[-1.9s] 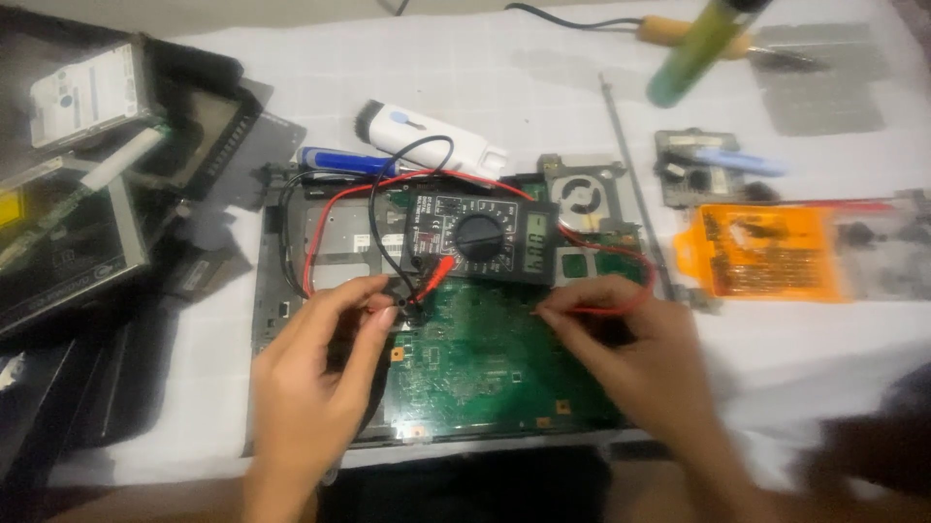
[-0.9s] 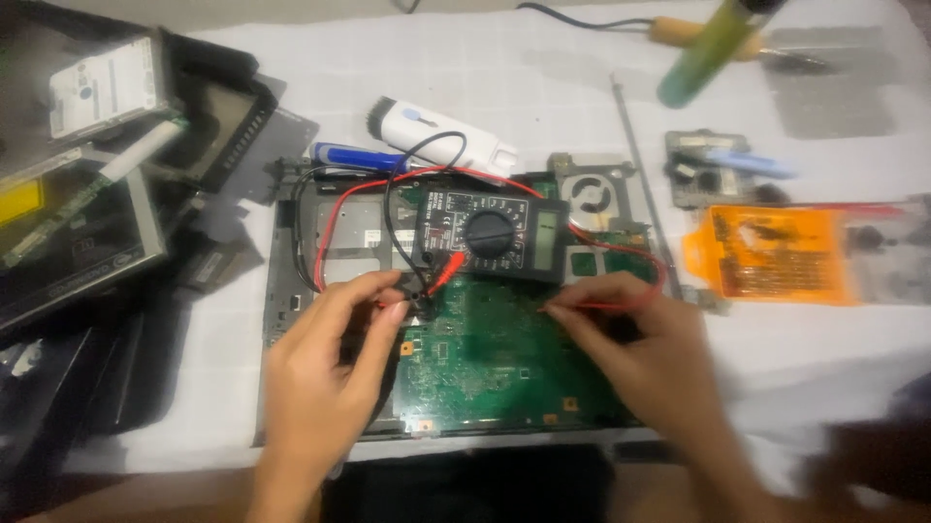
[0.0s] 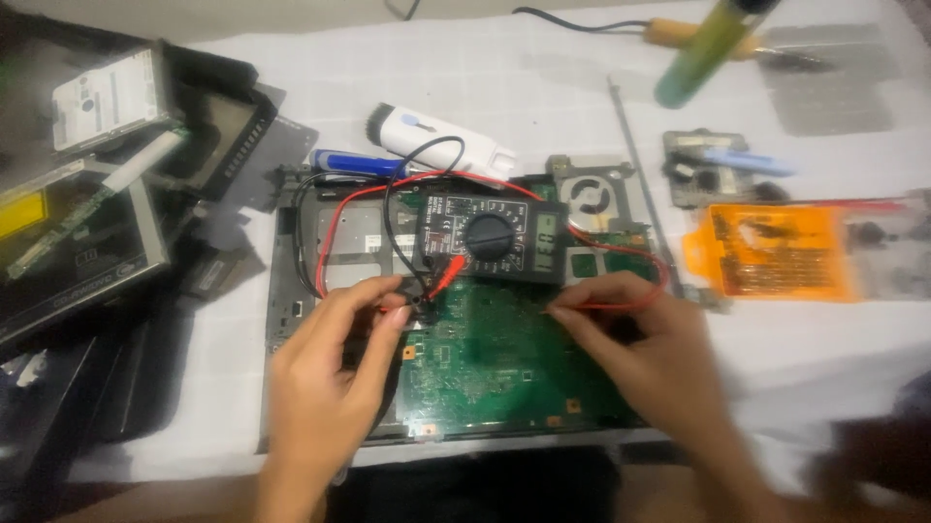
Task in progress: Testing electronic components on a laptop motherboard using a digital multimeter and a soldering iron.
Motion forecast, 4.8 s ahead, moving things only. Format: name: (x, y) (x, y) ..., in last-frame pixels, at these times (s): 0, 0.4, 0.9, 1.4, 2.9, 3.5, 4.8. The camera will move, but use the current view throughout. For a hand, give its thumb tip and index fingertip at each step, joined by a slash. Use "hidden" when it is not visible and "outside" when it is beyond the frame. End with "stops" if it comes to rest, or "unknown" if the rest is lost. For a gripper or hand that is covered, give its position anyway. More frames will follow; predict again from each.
red multimeter test lead: (592, 307) (591, 306) (596, 307) (603, 294) (619, 290) stops
right hand: (562, 315)/(563, 307) (561, 316)/(562, 307) (566, 315)/(563, 309) (567, 309)/(567, 300) (587, 292)/(589, 290) stops

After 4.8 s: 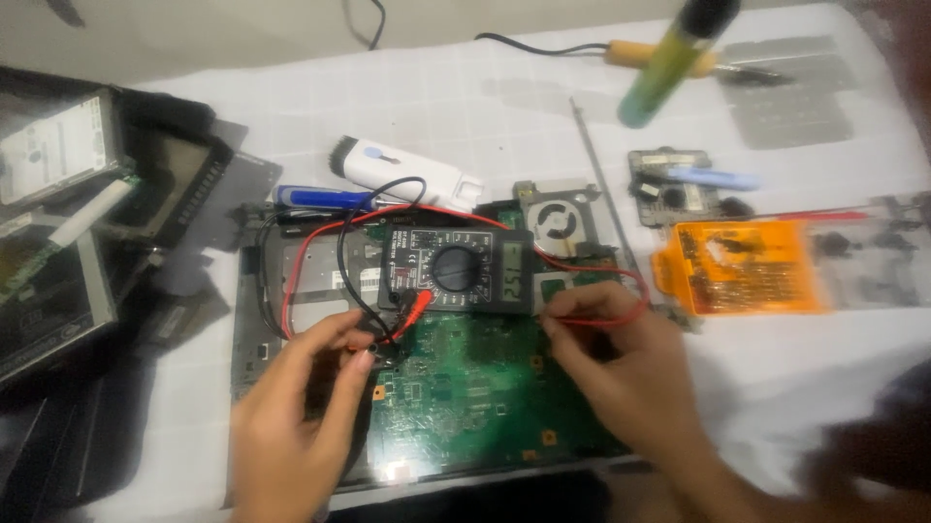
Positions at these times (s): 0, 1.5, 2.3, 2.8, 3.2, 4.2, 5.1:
red multimeter test lead: (585, 323) (583, 320) (581, 320) (581, 319) (583, 319) (640, 288) (650, 284)
right hand: (553, 329)/(556, 317) (551, 326)/(560, 314) (553, 325)/(560, 314) (553, 326)/(560, 314) (551, 327)/(559, 313) (605, 298)/(627, 291) (618, 299)/(630, 285)

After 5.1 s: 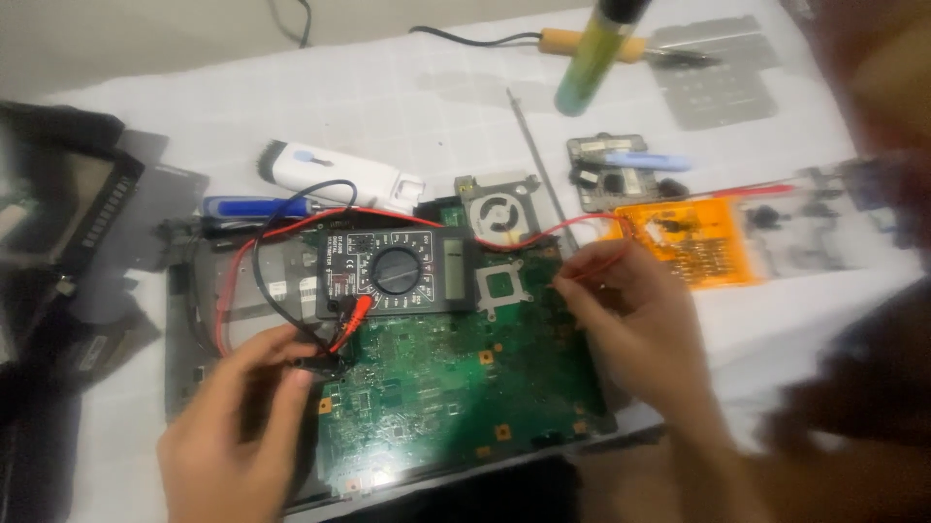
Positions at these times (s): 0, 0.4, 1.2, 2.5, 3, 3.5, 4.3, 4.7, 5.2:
red multimeter test lead: (589, 270) (585, 267) (572, 261) (529, 281) (521, 282) (521, 278) (525, 271) (525, 248) (418, 288)
black multimeter test lead: (317, 360) (318, 361) (302, 368) (301, 369) (301, 369) (301, 369) (301, 369) (300, 377) (166, 346)
black digital multimeter: (397, 270) (397, 270) (397, 270) (415, 274) (395, 284) (399, 283) (398, 281) (378, 284) (378, 284)
left hand: (300, 374)/(286, 331) (300, 373)/(286, 330) (279, 360)/(278, 331) (385, 267)/(389, 273) (394, 268)/(399, 275) (391, 290)/(396, 273) (390, 242)/(378, 242) (331, 390)/(338, 354) (134, 336)/(91, 245)
right hand: (561, 288)/(571, 272) (553, 288)/(561, 275) (547, 294)/(545, 275) (429, 334)/(443, 229) (422, 339)/(436, 234) (427, 342)/(442, 230) (419, 338)/(440, 226) (545, 251)/(503, 258) (335, 385)/(406, 408)

